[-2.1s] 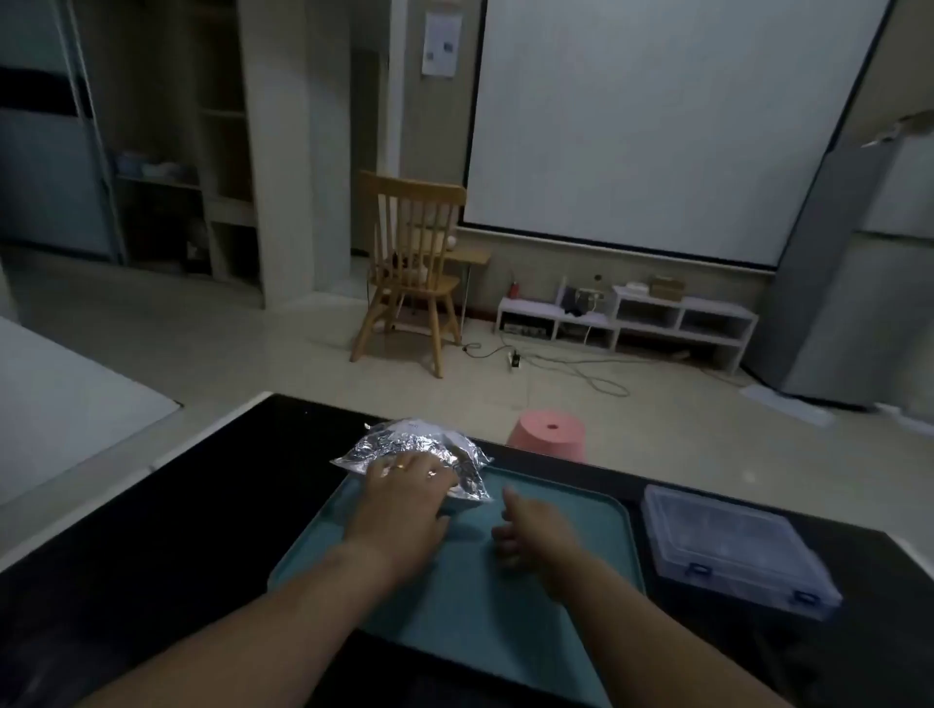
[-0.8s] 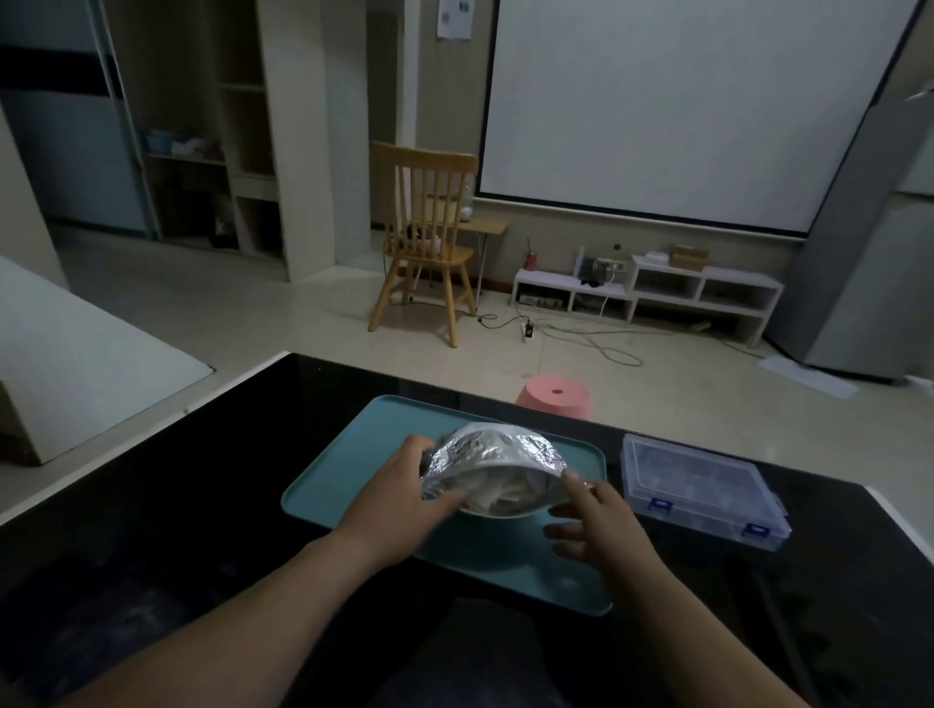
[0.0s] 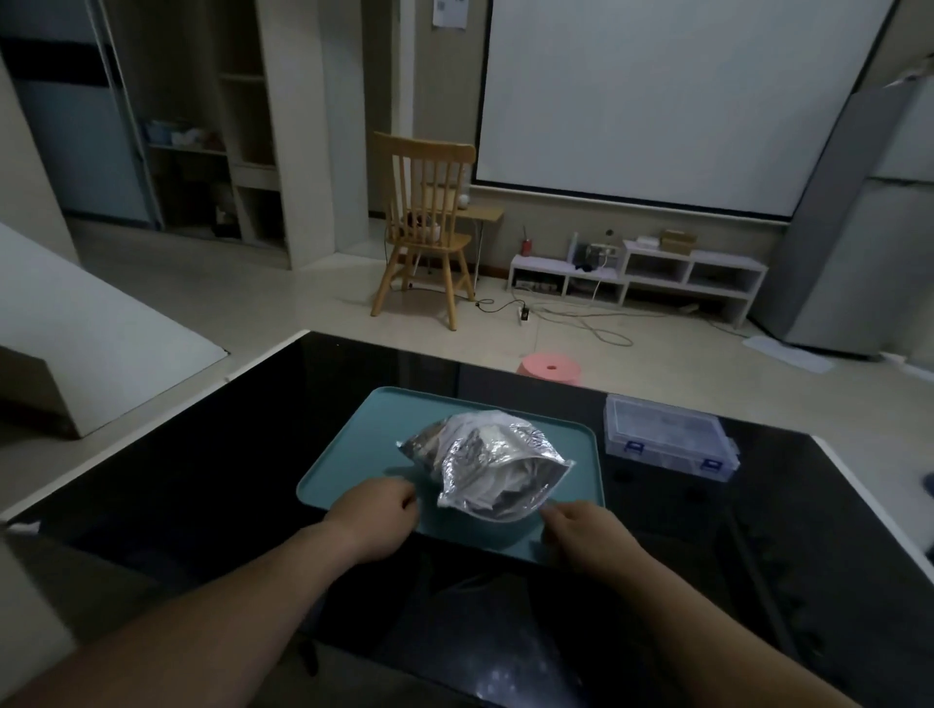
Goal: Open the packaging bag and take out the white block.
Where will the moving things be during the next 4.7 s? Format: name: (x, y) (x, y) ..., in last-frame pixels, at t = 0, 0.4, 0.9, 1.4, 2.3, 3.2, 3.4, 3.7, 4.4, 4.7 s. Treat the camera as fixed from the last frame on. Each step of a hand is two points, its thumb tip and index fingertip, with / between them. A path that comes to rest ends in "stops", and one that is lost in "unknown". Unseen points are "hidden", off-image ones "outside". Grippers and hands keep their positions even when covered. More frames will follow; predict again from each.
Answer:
silver foil packaging bag: (486, 463) (486, 463) (459, 441) (468, 448) (409, 446) (415, 434) (429, 431) (468, 445) (449, 436) (405, 453)
teal plastic tray: (455, 469) (458, 507) stops
pile of white pads: hidden hidden hidden hidden (519, 477) (524, 509) (524, 509) (524, 509) (518, 485) (520, 488)
left hand: (411, 501)/(400, 519) (400, 446)/(397, 456) (451, 446)/(458, 475) (443, 436)/(436, 448) (359, 409)/(369, 428) (366, 394)/(382, 408) (377, 389)/(396, 402) (427, 391)/(446, 405) (411, 386)/(430, 394) (372, 406)/(378, 419)
right hand: (541, 508)/(548, 545) (554, 495)/(546, 499) (478, 528)/(473, 456) (468, 504)/(457, 461) (511, 494)/(518, 452) (532, 450)/(528, 455) (525, 437)/(512, 428) (467, 485)/(458, 463) (490, 448)/(494, 413) (516, 477)/(530, 429)

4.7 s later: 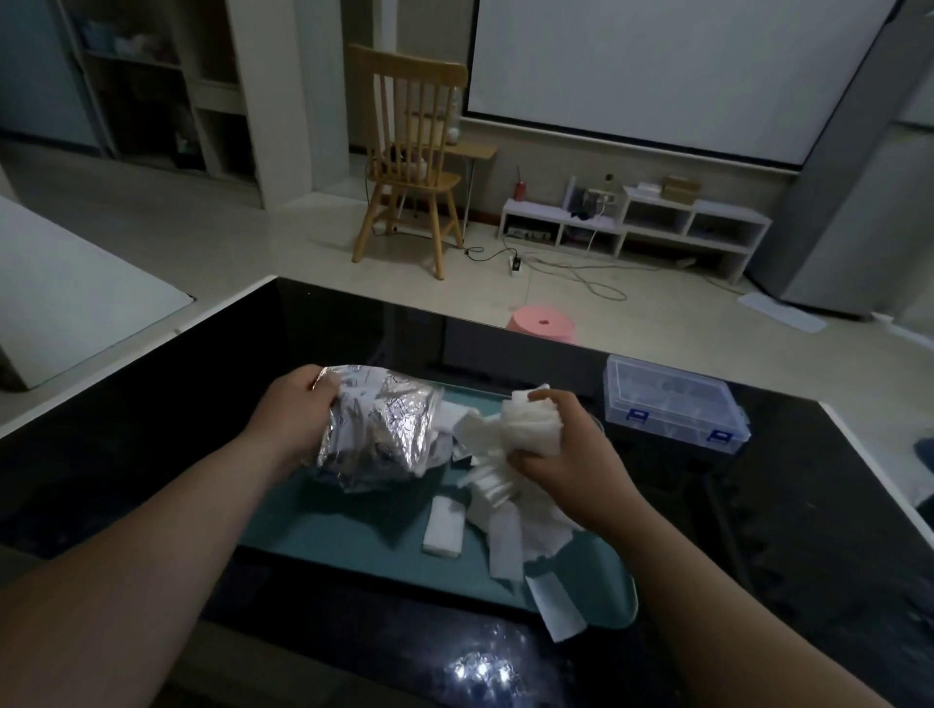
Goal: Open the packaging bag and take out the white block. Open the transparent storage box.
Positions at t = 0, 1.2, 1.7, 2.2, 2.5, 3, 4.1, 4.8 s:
silver foil packaging bag: (379, 428) (371, 387) stops
transparent storage box: (674, 403) (674, 403) (674, 403) (674, 403) (674, 403) (674, 403) (725, 443) (772, 549)
left hand: (341, 369)/(349, 384) (474, 458)/(491, 401) (518, 443)/(517, 372) (480, 472)/(491, 415) (470, 439)/(479, 389) (546, 431)/(559, 384) (671, 430)/(642, 420) (712, 560)/(644, 497)
right hand: (510, 455)/(528, 399) (516, 486)/(533, 420) (532, 479)/(546, 444) (569, 500)/(564, 471) (599, 476)/(598, 447) (623, 474)/(623, 454) (792, 463)/(778, 454) (816, 609)/(814, 567)

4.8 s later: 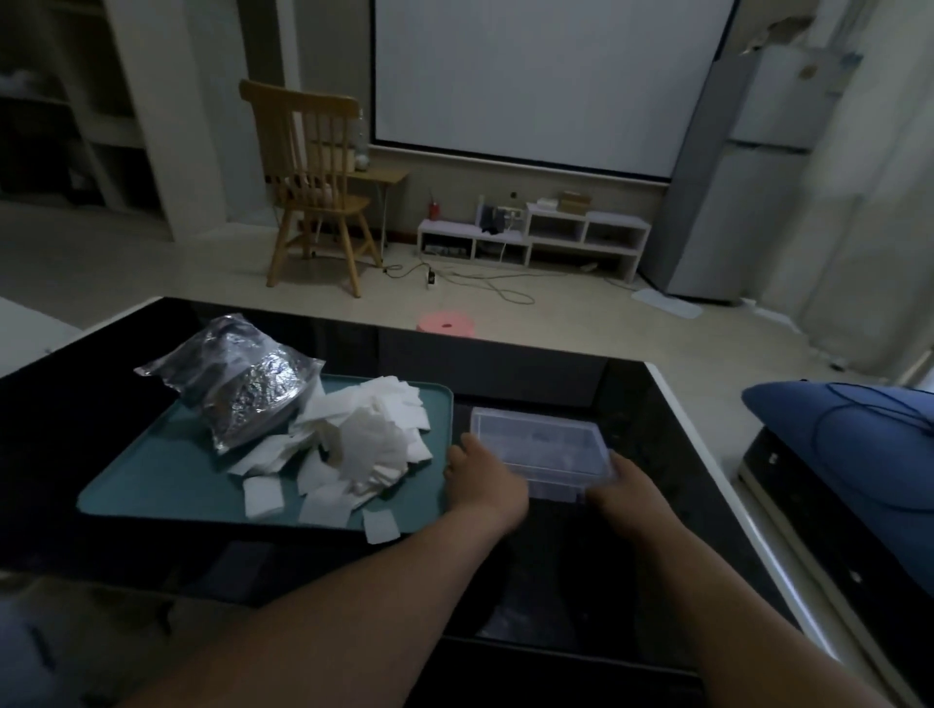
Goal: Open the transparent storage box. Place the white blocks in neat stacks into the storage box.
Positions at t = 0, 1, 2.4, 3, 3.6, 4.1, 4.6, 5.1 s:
transparent storage box: (540, 455) (532, 465) (485, 442) stops
stack of white pads: hidden hidden (344, 425) (355, 405) (359, 392) (361, 393) (356, 408) (329, 417)
left hand: (506, 475)/(462, 437) (491, 358)/(459, 335) (332, 440)/(348, 398) (358, 413)/(356, 386) (326, 390)/(337, 385) (349, 374)/(373, 389) (354, 371)/(368, 389) (338, 381)/(349, 382)
right hand: (574, 496)/(578, 467) (592, 459)/(600, 438) (355, 437)/(366, 430) (362, 404)/(361, 410) (389, 390)/(379, 398) (369, 418)/(348, 408) (362, 411)/(361, 418) (379, 376)/(371, 382)

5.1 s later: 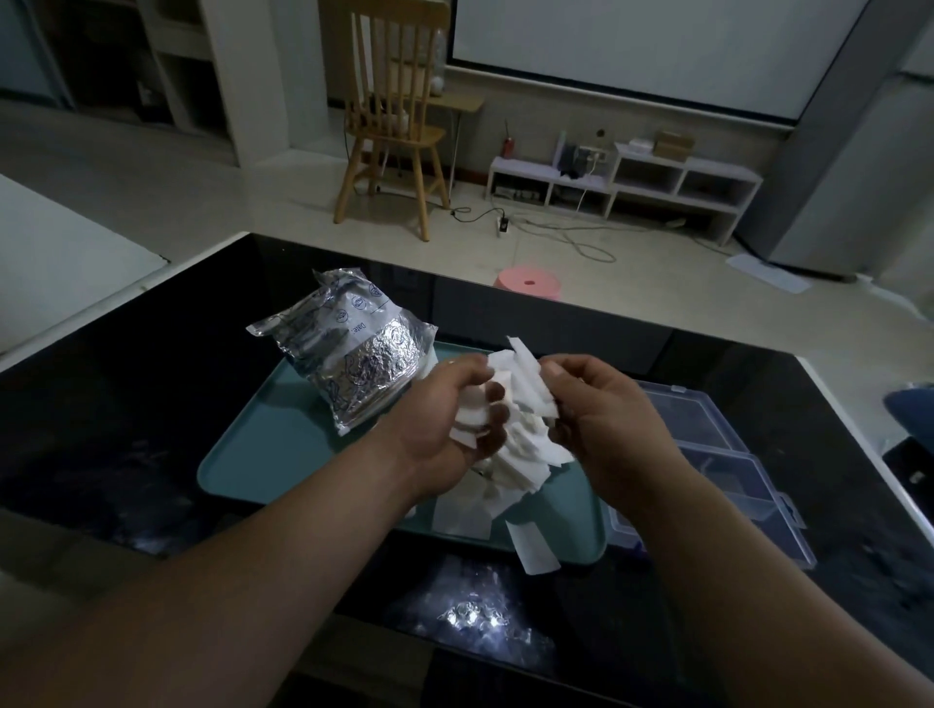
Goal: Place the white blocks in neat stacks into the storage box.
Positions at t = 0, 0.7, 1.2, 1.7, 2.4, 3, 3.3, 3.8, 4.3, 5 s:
stack of white pads: (479, 412) (510, 414) (512, 419) (513, 415) (496, 421) (513, 417) (495, 427) (457, 425) (448, 403) (476, 414)
single white pad: (533, 547) (533, 547) (533, 547) (533, 547) (533, 547) (533, 547) (533, 547) (537, 491) (557, 439) hidden
left hand: (494, 369)/(502, 370) (523, 389)/(536, 394) (531, 401)/(541, 403) (523, 366)/(560, 398) (516, 378)/(542, 389) (515, 341)/(570, 390) (525, 368)/(530, 377) (500, 400)/(505, 391) (488, 390)/(483, 381) (513, 400)/(517, 389)
right hand: (548, 370)/(534, 375) (543, 378)/(535, 358) (533, 400)/(511, 398) (550, 398)/(542, 403) (500, 414)/(528, 384) (501, 462)/(518, 409) (505, 445)/(524, 404) (552, 484)/(550, 485) (544, 406)/(559, 395) (574, 401)/(571, 410)

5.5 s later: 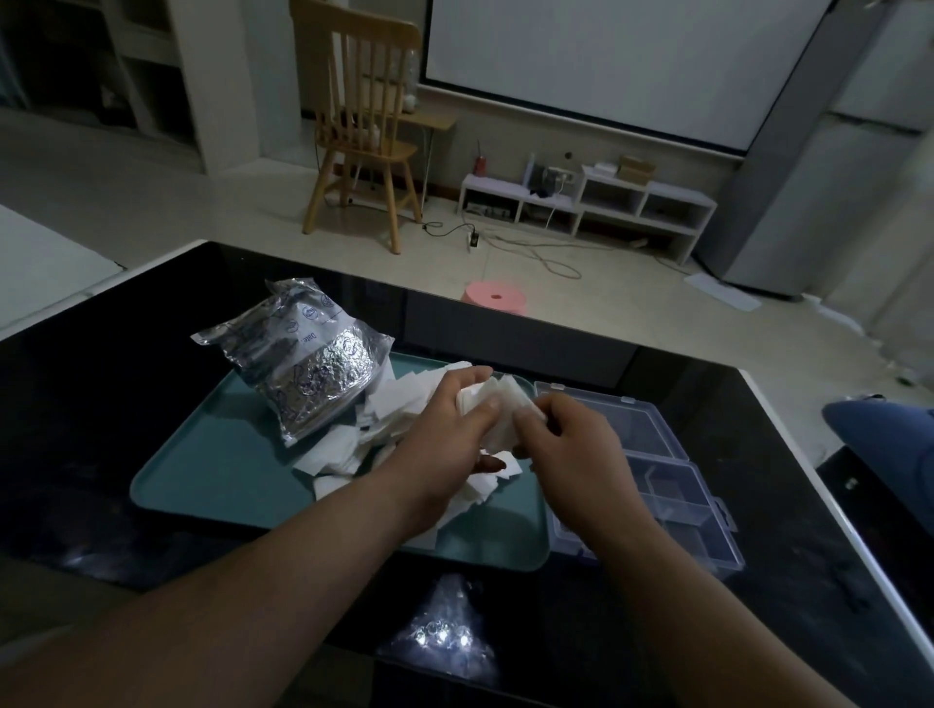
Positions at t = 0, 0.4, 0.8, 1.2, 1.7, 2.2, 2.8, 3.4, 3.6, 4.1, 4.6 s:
stack of white pads: (493, 410) (493, 413) (498, 433) (491, 447) (528, 473) (586, 471) (628, 422) (601, 466) (597, 465) (595, 472) (604, 478)
left hand: (496, 393)/(498, 366) (507, 401)/(505, 385) (490, 395)/(502, 390) (493, 398)/(530, 415) (525, 392)/(553, 427) (549, 419)/(576, 429) (550, 411)/(547, 370) (557, 480)/(574, 444) (569, 478)/(570, 452) (575, 480)/(561, 472) (579, 465)/(574, 442)
right hand: (522, 408)/(514, 428) (514, 419)/(489, 438) (520, 423)/(519, 450) (476, 476)/(496, 436) (489, 499)/(529, 456) (557, 446)/(567, 451) (615, 426)/(625, 423) (584, 470)/(592, 471) (582, 469)/(587, 478) (583, 456)/(590, 476) (599, 428)/(596, 444)

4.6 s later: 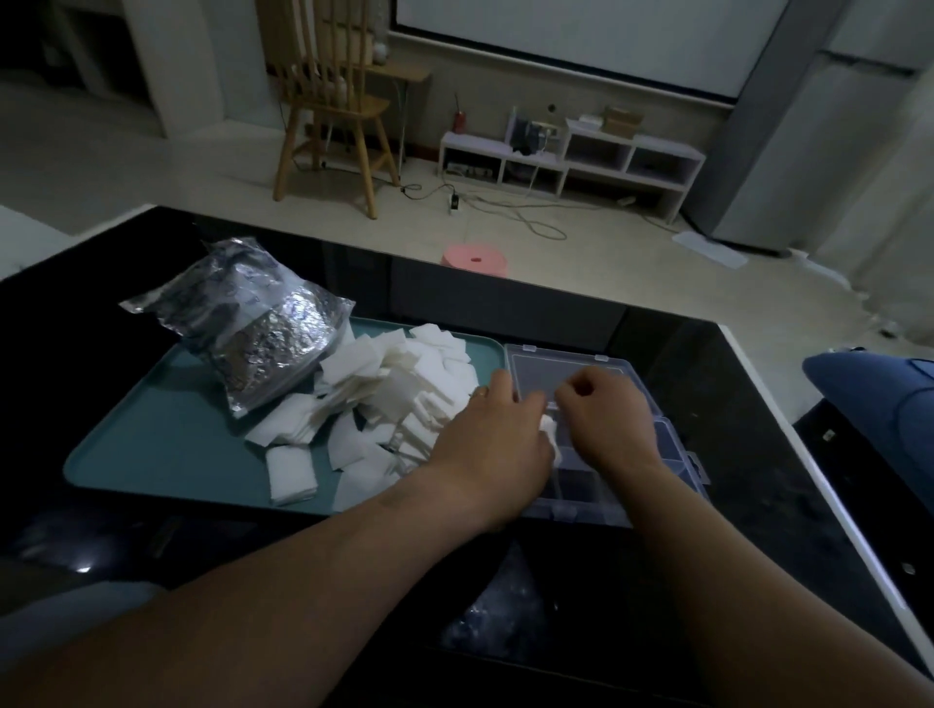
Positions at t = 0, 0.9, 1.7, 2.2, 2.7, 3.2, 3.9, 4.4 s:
stack of white pads: (550, 435) hidden hidden hidden (508, 453) stops
stack of white pads: hidden hidden (425, 356) (408, 370) (380, 367) (337, 365) (348, 379) (343, 373)
left hand: (542, 425)/(539, 402) (375, 364)/(386, 365) (424, 357)/(444, 381) (416, 357)/(450, 353) (391, 315)/(443, 349) (354, 341)/(361, 336) (371, 350)/(387, 360) (373, 332)/(366, 329)
right hand: (567, 387)/(563, 404) (456, 374)/(454, 383) (428, 346)/(430, 327) (420, 355)/(419, 360) (358, 401)/(388, 365) (464, 389)/(467, 378) (427, 394)/(422, 399) (453, 404)/(469, 382)

